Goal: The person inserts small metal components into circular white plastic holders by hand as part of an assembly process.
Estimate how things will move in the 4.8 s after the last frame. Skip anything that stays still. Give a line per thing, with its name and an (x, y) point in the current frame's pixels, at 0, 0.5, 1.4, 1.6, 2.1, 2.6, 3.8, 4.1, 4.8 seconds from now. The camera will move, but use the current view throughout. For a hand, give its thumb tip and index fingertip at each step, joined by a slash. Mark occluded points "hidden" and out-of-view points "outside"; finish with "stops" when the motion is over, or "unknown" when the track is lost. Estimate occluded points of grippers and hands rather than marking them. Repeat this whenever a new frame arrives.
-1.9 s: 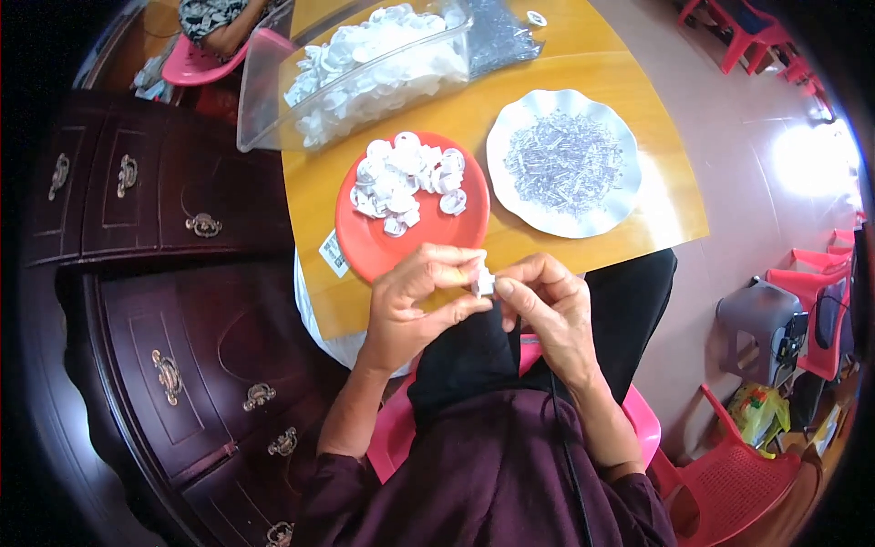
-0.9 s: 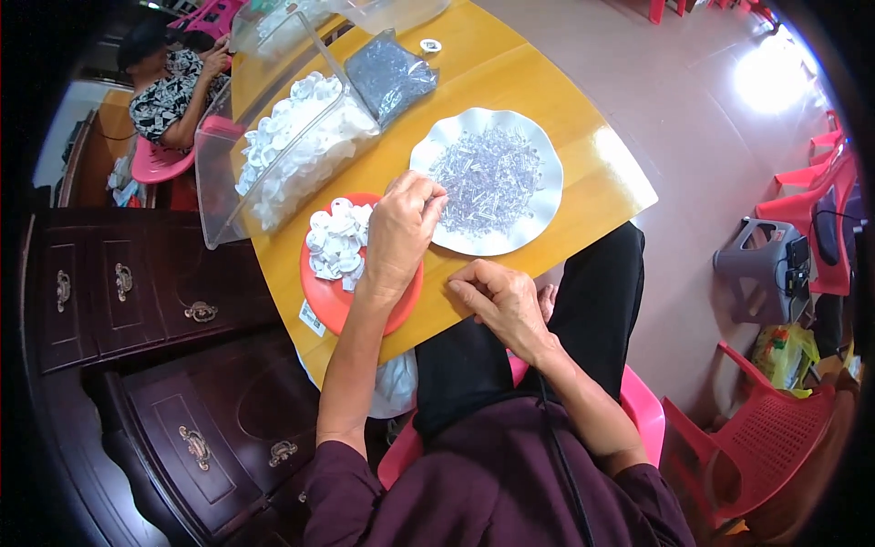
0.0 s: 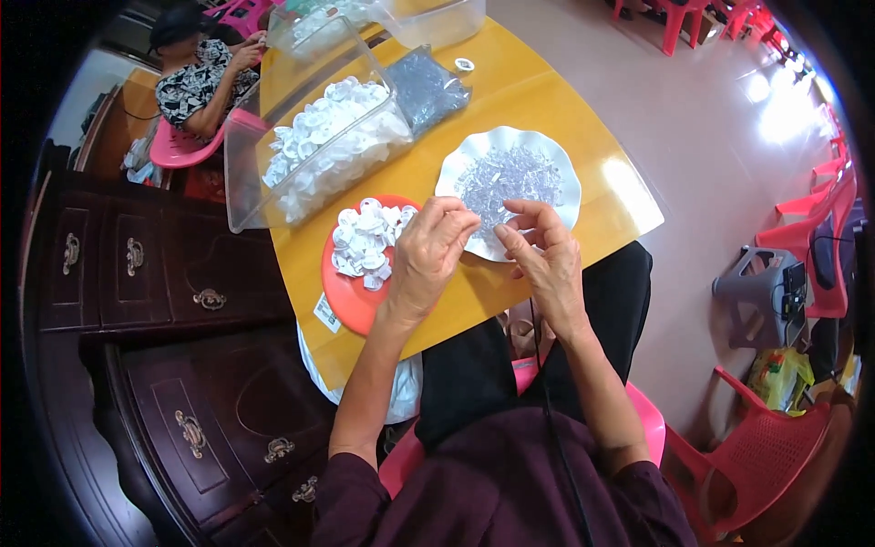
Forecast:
round white plastic holder: (407, 234) (407, 234) (407, 234) (407, 234) (407, 234) (407, 234) (409, 315) (417, 327) (425, 337)
small metal pin: (483, 224) (502, 222) (456, 372) (457, 385) (459, 365) (488, 307) (430, 318) (436, 328) (443, 336)
left hand: (473, 229)/(471, 219) (482, 240)/(481, 225) (449, 377)/(446, 373) (452, 391)/(448, 387) (447, 370)/(445, 367) (414, 276)/(408, 263) (420, 335)/(404, 309) (434, 344)/(414, 323) (433, 349)/(425, 341)
right hand: (502, 229)/(506, 212) (513, 225)/(507, 224) (466, 374)/(464, 366) (468, 388)/(466, 383) (468, 363)/(468, 362) (499, 308)/(497, 309) (439, 321)/(439, 316) (448, 332)/(448, 328) (451, 341)/(455, 336)

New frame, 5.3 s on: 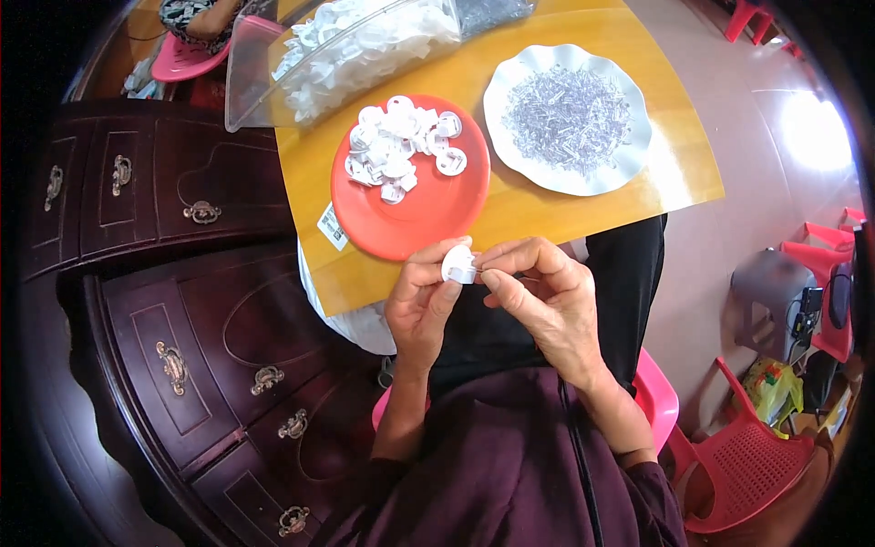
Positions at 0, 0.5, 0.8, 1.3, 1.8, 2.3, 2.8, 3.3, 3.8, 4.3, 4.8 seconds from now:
round white plastic holder: (459, 265) (471, 267) (476, 274) (497, 284) (507, 288) (517, 270) hidden hidden hidden hidden hidden
small metal pin: hidden hidden hidden hidden hidden hidden hidden hidden (543, 109) (498, 251) (507, 246)
left hand: (454, 282)/(452, 269) (472, 281)/(466, 272) (481, 295)/(466, 274) (505, 301)/(489, 259) (515, 304)/(506, 273) (521, 289)/(515, 257) (301, 30)/outside (555, 106)/(557, 92) (537, 110)/(532, 109) (493, 252)/(487, 252) (454, 194)/(454, 176)
right hand: (488, 281)/(491, 273) (500, 275)/(503, 269) (506, 278)/(508, 270) (529, 271)/(523, 268) (536, 279)/(531, 278) (543, 267)/(534, 267) (543, 255)/(529, 250) (544, 257)/(529, 255) (558, 241)/(540, 237) (512, 250)/(511, 245) (513, 250)/(512, 251)

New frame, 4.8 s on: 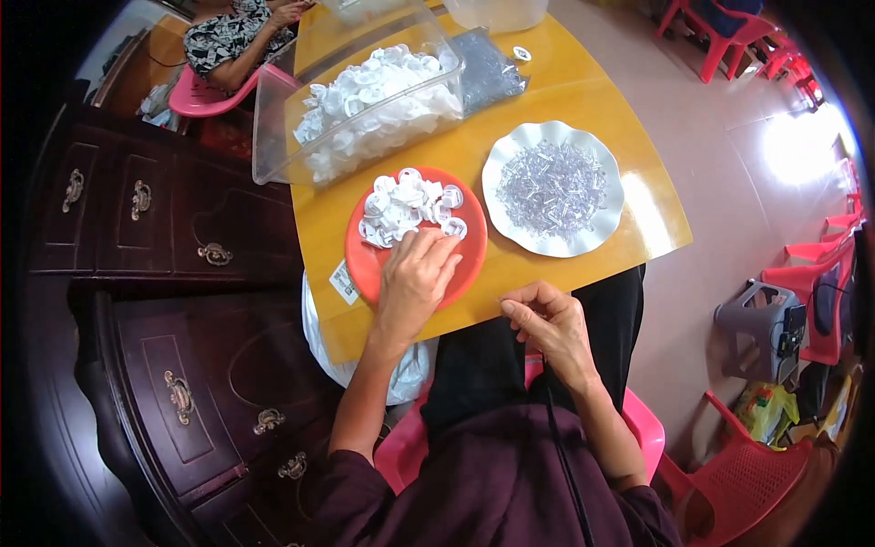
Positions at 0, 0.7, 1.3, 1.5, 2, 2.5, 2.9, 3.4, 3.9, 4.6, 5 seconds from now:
round white plastic holder: (454, 228) (458, 275) (464, 294) (465, 295) (470, 299) (480, 305) (493, 311) (509, 320) (512, 297) hidden hidden
small metal pin: (500, 301) (481, 292) (477, 308) (484, 309) (487, 311) (493, 311) (503, 315) hidden hidden hidden hidden
left hand: (454, 256)/(455, 240) (445, 288)/(446, 275) (446, 302)/(447, 291) (446, 294)/(452, 269) (445, 296)/(464, 269) (465, 305)/(475, 277) (489, 334)/(486, 282) (505, 344)/(508, 292) (506, 309)/(514, 265) (519, 186)/(523, 163) (538, 178)/(538, 170)
right hand: (506, 304)/(505, 305) (495, 300)/(493, 297) (487, 317)/(491, 305) (491, 316)/(493, 304) (493, 318)/(499, 308) (502, 318)/(505, 309) (514, 313)/(514, 306) (526, 319)/(522, 317) (536, 296)/(522, 288) (540, 275)/(524, 268) (535, 277)/(520, 270)

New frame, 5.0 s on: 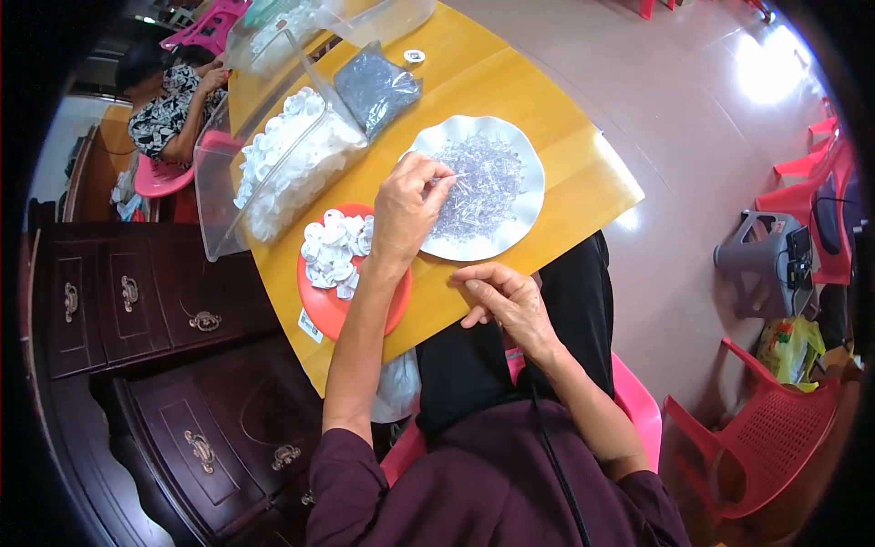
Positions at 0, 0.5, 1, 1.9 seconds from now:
small metal pin: (458, 176) (444, 303) (423, 331) hidden
left hand: (451, 181)/(449, 174) (434, 303)/(428, 304) (413, 334)/(409, 333) (350, 270)/(336, 241)
right hand: (473, 282)/(458, 277) (454, 302)/(452, 286) (432, 330)/(435, 326) (398, 326)/(399, 320)

